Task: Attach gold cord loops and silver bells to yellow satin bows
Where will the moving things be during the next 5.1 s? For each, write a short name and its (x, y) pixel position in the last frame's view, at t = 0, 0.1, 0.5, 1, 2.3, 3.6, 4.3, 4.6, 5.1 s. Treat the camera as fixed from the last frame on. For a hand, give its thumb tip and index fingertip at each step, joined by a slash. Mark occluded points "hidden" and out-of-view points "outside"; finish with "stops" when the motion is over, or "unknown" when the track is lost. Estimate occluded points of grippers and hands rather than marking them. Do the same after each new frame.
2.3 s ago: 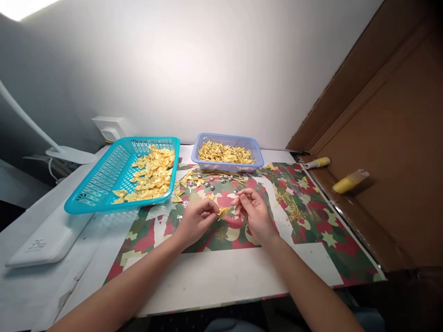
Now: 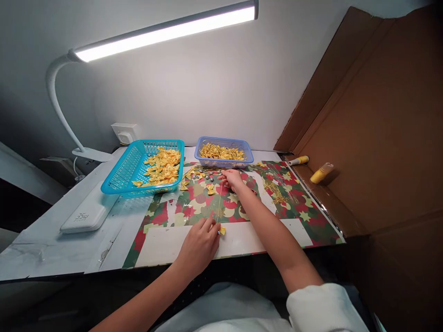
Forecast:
left hand: (217, 234)/(221, 231) (217, 237)/(223, 230) (218, 237)/(223, 229) (216, 227)/(217, 218) (207, 181)/(205, 187) (210, 186)/(209, 184) (211, 187)/(212, 186) stops

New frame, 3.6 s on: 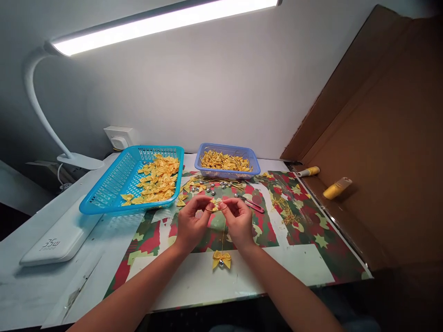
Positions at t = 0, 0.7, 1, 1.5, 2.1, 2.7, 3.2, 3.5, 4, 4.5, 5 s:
gold cord loop: (216, 205) (217, 204) (218, 205) (218, 205) (219, 204) (217, 205) (220, 206) (221, 207) (220, 209) (224, 210) (230, 269)
left hand: (213, 204)/(211, 202) (214, 206)/(214, 204) (215, 207)/(215, 207) (214, 207)/(214, 206) (220, 208)/(218, 210) (216, 207)/(217, 211) (219, 209)/(219, 212) (221, 211)/(220, 211) (219, 213)/(216, 215) (222, 254)/(204, 263) (219, 259)/(213, 265)
right hand: (220, 204)/(222, 204) (223, 202)/(224, 202) (223, 202)/(224, 201) (223, 201)/(224, 202) (222, 202)/(224, 201) (221, 207)/(220, 202) (223, 208)/(218, 209) (225, 208)/(222, 212) (226, 207)/(224, 212) (229, 208)/(227, 213) (237, 262)/(235, 270)

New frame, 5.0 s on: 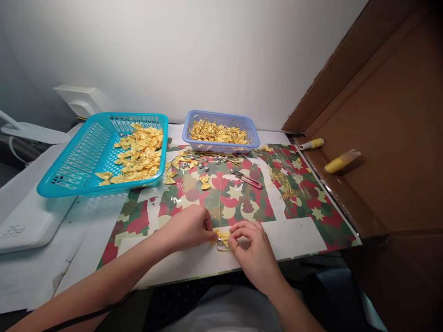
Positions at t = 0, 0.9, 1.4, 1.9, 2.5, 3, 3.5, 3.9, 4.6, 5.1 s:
yellow satin bow with silver bell: (221, 237) (220, 209) (218, 202) (217, 203) (217, 203) (218, 201) (217, 200) (218, 206) (212, 200) (211, 194)
gold cord loop: (224, 245) (230, 220) (228, 208) (222, 211) (220, 212) (219, 210) (217, 210) (215, 209) (207, 202) hidden
needle with thin gold thread: (220, 203) (218, 191) (217, 185) (218, 186) (218, 187) (217, 185) (218, 184) (217, 188) (226, 204) (232, 203)
left hand: (213, 235)/(207, 242) (219, 215)/(211, 222) (216, 204)/(206, 218) (215, 207)/(212, 214) (217, 206)/(215, 211) (217, 206)/(218, 209) (215, 205)/(216, 212) (215, 211)/(213, 220) (214, 202)/(209, 209) (211, 196)/(209, 202)
right hand: (232, 238)/(230, 246) (229, 212)/(226, 217) (227, 203)/(225, 208) (224, 205)/(221, 210) (223, 205)/(221, 210) (222, 204)/(220, 207) (221, 205)/(222, 209) (221, 209)/(219, 209) (236, 207)/(233, 216) (264, 204)/(258, 211)

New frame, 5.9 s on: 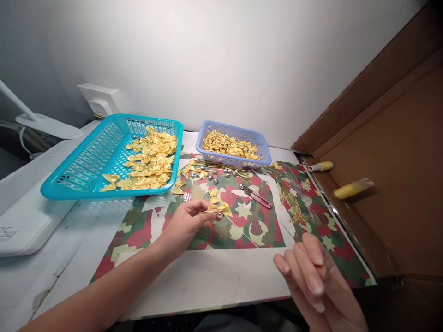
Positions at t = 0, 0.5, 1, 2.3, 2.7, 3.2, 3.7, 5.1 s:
yellow satin bow with silver bell: (219, 210) (220, 215) (221, 225) (233, 251) (223, 204) (218, 210) (219, 210) (219, 216)
gold cord loop: hidden (205, 223) (202, 234) (217, 253) (212, 205) (208, 216) (211, 222) (210, 222)
needle with thin gold thread: (253, 243) (243, 259) (238, 239) (229, 220) (236, 205) (231, 212) (231, 214) hidden
left hand: (220, 213)/(213, 218) (219, 217)/(214, 222) (220, 226)/(215, 231) (232, 251)/(230, 254) (225, 207)/(216, 214) (218, 210)/(213, 218) (215, 213)/(215, 217) (218, 215)/(216, 223)
right hand: (315, 261)/(311, 261) (275, 269)/(270, 277) (246, 236)/(245, 242) (221, 192)/(223, 195) (246, 199)/(245, 195) (236, 218)/(230, 221) (236, 221)/(229, 222) (232, 219)/(228, 223)

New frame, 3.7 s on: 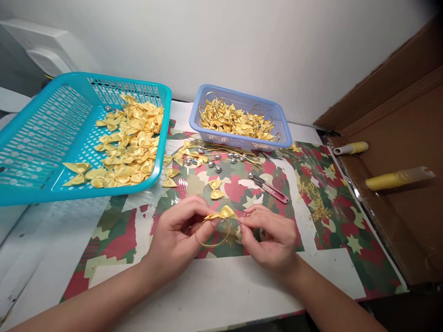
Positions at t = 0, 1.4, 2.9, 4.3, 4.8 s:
gold cord loop: (212, 231) (210, 229) (213, 237) (200, 228) (206, 239)
needle with thin gold thread: (239, 218) hidden hidden (227, 229) (227, 232)
left hand: (217, 218)/(217, 225) (221, 221)/(219, 231) (217, 224)/(216, 236) (215, 214)/(199, 229) (212, 222)/(205, 237)
right hand: (246, 226)/(237, 231) (240, 223)/(235, 231) (231, 224)/(231, 231) (238, 224)/(231, 234) (238, 227)/(231, 235)

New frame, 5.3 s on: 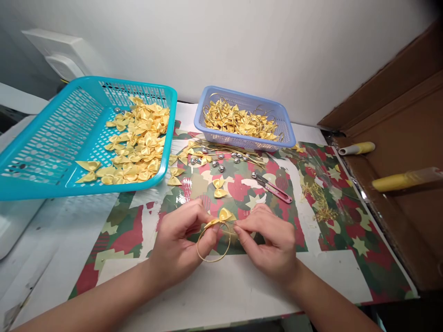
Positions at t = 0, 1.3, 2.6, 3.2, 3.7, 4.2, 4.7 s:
gold cord loop: (213, 242) (214, 241) (204, 221) (204, 219) (202, 216) stops
needle with thin gold thread: (232, 229) (231, 228) (233, 234) hidden hidden (233, 237) (228, 239)
left hand: (215, 223)/(208, 237) (214, 222)/(207, 238) (222, 222)/(204, 229) (220, 222)/(207, 231) (218, 225)/(205, 232) (220, 223)/(207, 232) (218, 217)/(207, 226)
right hand: (240, 225)/(234, 234) (239, 226)/(232, 234) (242, 221)/(236, 231) (250, 222)/(239, 231) (250, 224)/(237, 233) (241, 224)/(235, 236) (233, 227)/(231, 237)

